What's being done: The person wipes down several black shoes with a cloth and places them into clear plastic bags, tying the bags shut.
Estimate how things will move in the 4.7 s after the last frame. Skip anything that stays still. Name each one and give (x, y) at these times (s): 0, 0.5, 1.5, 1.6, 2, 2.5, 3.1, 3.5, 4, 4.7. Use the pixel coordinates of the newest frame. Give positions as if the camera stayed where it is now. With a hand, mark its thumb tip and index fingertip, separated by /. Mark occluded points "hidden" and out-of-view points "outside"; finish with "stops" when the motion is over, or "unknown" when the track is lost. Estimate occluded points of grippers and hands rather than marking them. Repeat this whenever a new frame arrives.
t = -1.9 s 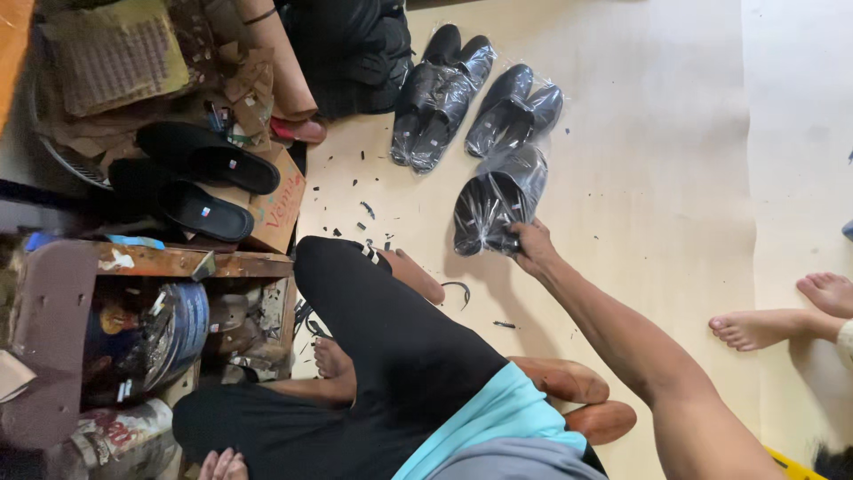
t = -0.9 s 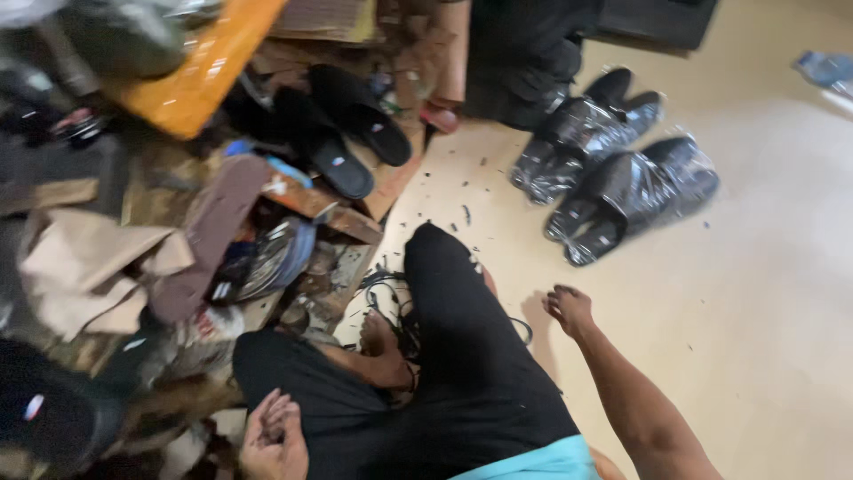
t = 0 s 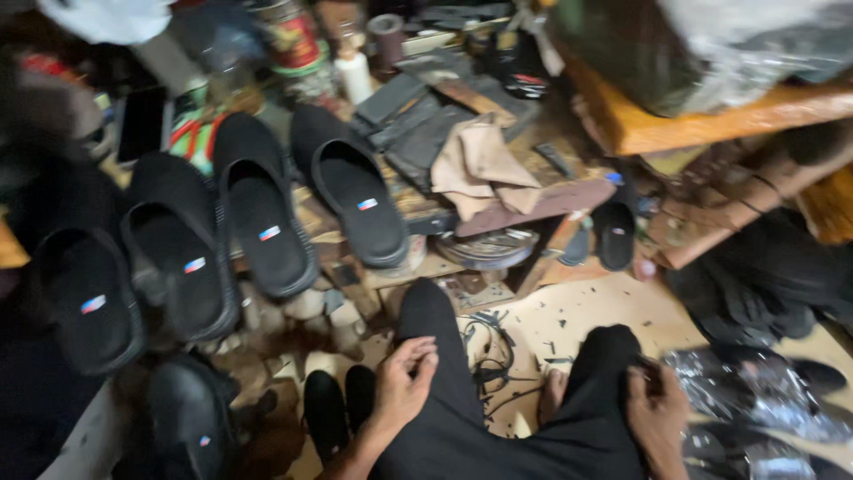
black slipper: (349, 187) (349, 187) (325, 166) (319, 169) (342, 206) (510, 373) (535, 405) stops
black slipper: (264, 207) (264, 207) (264, 207) (264, 207) (264, 207) (259, 207) (250, 214) (266, 281) (414, 248) (529, 274)
beige cloth: (480, 165) (480, 165) (480, 165) (480, 165) (480, 165) (480, 165) (480, 165) (473, 147) (620, 219) (554, 326)
left hand: (429, 352)/(430, 338) (350, 249)/(322, 211) (339, 269)/(293, 243) (332, 273)/(289, 249) (357, 349)/(322, 319) (257, 287)/(289, 276) (334, 323)/(306, 282) (309, 372)/(315, 307) (349, 270)/(438, 258) (487, 277)/(494, 278)
right hand: (636, 371)/(641, 363) (644, 374)/(650, 370) (633, 367)/(644, 364) (627, 368)/(635, 360) (520, 368)/(521, 320) (557, 385)/(546, 352) (473, 257)/(505, 195) (477, 184)/(462, 159) (659, 248)/(644, 259) (543, 350)/(530, 333)

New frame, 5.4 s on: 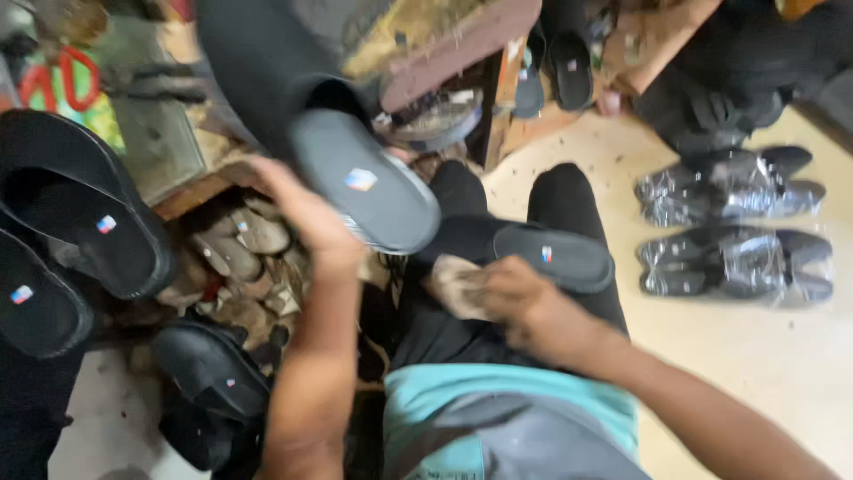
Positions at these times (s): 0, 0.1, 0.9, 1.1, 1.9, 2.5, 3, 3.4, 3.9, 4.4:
black slipper: (522, 253) (522, 253) (657, 184) (593, 196) (472, 169) (234, 193) (237, 242) (500, 148) (514, 215) (541, 211)
black slipper: (317, 120) (253, 137) (456, 305) (479, 283) (421, 313) (421, 313) (421, 313) (423, 292) (457, 286) (496, 225)
beige cloth: (460, 287) (537, 276) (686, 234) (623, 253) (504, 163) (403, 86) (254, 77) stops
left hand: (259, 155)/(324, 108) (210, 187)/(292, 137) (462, 317)/(444, 255) (501, 299)/(465, 202) (445, 203)/(462, 203) (203, 217)/(251, 173) (183, 280)/(221, 230) (428, 308)/(411, 238) (425, 279)/(408, 247) (452, 214)/(441, 184)
right hand: (495, 305)/(473, 287) (564, 284)/(554, 273) (651, 207)/(657, 206) (603, 226)/(610, 235) (478, 229)/(469, 206) (448, 123)/(419, 98) (253, 124)/(233, 77) (547, 161)/(537, 115) (531, 198)/(527, 192) outside

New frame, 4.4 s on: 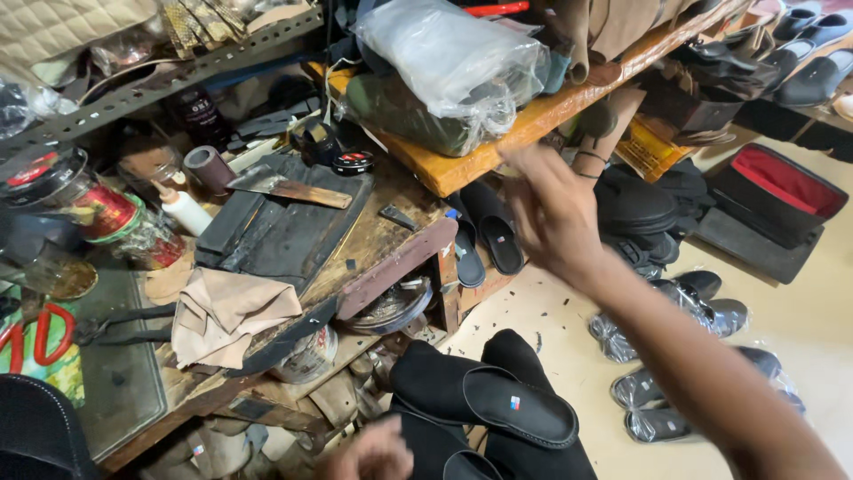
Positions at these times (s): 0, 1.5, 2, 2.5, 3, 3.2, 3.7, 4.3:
clear plastic bag: hidden (560, 81) (551, 79) (563, 132) (636, 141) (658, 157) (586, 376) (544, 455)
left hand: (411, 431)/(399, 396) (488, 113)/(475, 31) (465, 101)/(475, 44) (517, 90)/(499, 61) (439, 106)/(457, 61) (486, 101)/(432, 44) (400, 339)/(525, 352) (450, 440)/(450, 419)
right hand: (510, 182)/(501, 156) (577, 121)/(582, 139) (584, 109)/(597, 127) (584, 178)/(607, 154) (820, 155)/outside outside/(843, 199) (645, 276)/(670, 296) (561, 355)/(565, 364)

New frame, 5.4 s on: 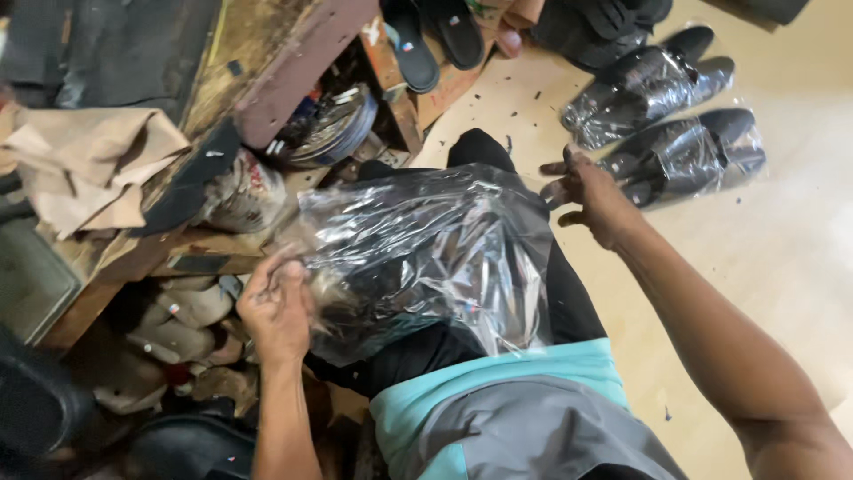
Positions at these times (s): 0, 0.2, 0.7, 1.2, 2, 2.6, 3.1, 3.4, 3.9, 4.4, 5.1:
black slipper: (446, 211) (446, 211) (446, 211) (446, 211) (439, 196) (508, 126) (555, 176) (499, 148) (495, 164) (471, 195) (491, 171)
clear plastic bag: (424, 264) (421, 264) (431, 261) (382, 248) (321, 222) (309, 178) (425, 65) (509, 132) (517, 170) (485, 194) (498, 182)
left hand: (296, 262)/(291, 247) (294, 273)/(293, 258) (295, 276)/(295, 268) (421, 285)/(414, 261) (281, 272)/(208, 202) (266, 155)/(225, 94) (465, 111)/outside (488, 208)/(511, 173) (481, 227)/(481, 180) (450, 262)/(412, 218) (471, 264)/(445, 211)
right hand: (568, 146)/(550, 162) (586, 178)/(568, 195) (549, 234)/(561, 257) (449, 270)/(455, 261) (463, 215)/(477, 195) (562, 207)/(547, 174) (635, 230)/(563, 219) (522, 214)/(524, 198) (494, 234)/(512, 192) (500, 281)/(504, 236) (496, 231)/(491, 194)

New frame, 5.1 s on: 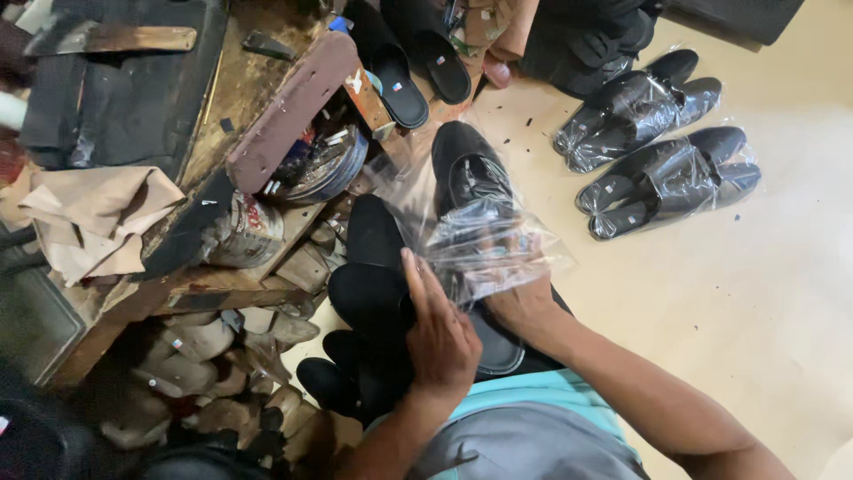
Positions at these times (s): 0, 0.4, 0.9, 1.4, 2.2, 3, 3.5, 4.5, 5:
black slipper: (477, 203) (475, 194) (487, 170) (478, 185) (462, 211) (410, 225) (419, 243) (427, 234) (414, 229)
black slipper: (407, 313) (416, 319) (440, 318) (525, 274) (396, 213) (326, 265) (318, 275) (329, 240) (322, 243)
clear plastic bag: (473, 220) (469, 195) (487, 164) (459, 148) (442, 224) (385, 258) (386, 255) (388, 236) (380, 239)
left hand: (445, 301)/(417, 252) (441, 219)/(437, 149) (445, 135)/(464, 61) (414, 201)/(455, 108) (435, 335)/(432, 285) (361, 366)/(353, 337) (392, 338)/(321, 307) (366, 334)/(378, 354) (363, 357)/(378, 370)
right hand: (478, 263)/(470, 229) (464, 362)/(455, 323) (510, 383)/(472, 331) (577, 344)/(542, 324) (408, 279)/(409, 248) (398, 305)/(393, 295) (368, 315)/(366, 315) (358, 308)/(362, 303) (367, 311)/(365, 310)

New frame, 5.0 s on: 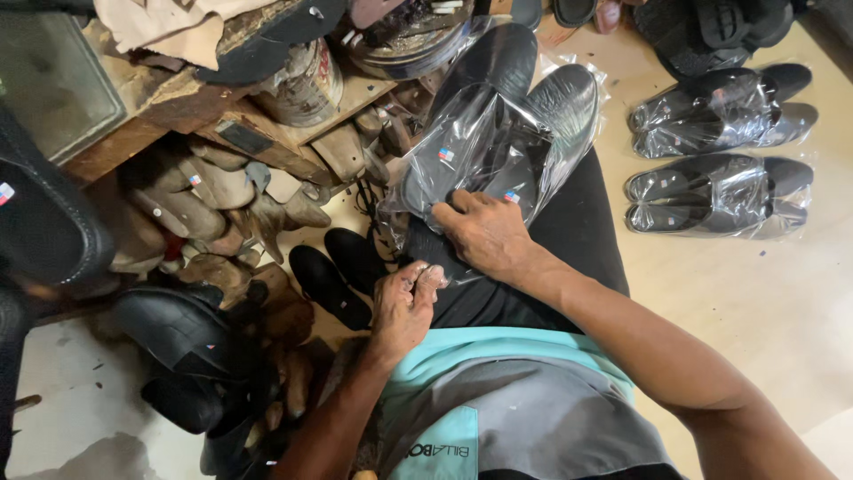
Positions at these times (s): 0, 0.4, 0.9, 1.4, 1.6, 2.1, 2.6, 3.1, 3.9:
black slipper: (540, 149) (537, 144) (548, 138) (548, 142) (549, 144) (549, 135) (552, 143) (561, 137) (554, 138)
black slipper: (469, 123) (463, 121) (469, 126) (477, 118) (475, 117) (478, 118) (480, 120) (490, 119) (483, 120)
clear plastic bag: (496, 147) (495, 141) (507, 137) (513, 135) (513, 137) (512, 131) (517, 135) stops
left hand: (433, 267)/(442, 285) (432, 262)/(430, 278) (479, 233)/(478, 237) (482, 220)/(482, 232) (477, 211)/(476, 229) (444, 252)/(441, 262) (471, 221)/(458, 242) (470, 209)/(463, 216) (474, 221)/(479, 230)
right hand: (448, 220)/(446, 219) (484, 219)/(490, 211) (491, 255)/(487, 242) (481, 270)/(490, 278) (486, 266)/(499, 282) (492, 243)/(484, 257) (451, 258)/(459, 265) (463, 288)/(468, 269) (516, 251)/(525, 241)

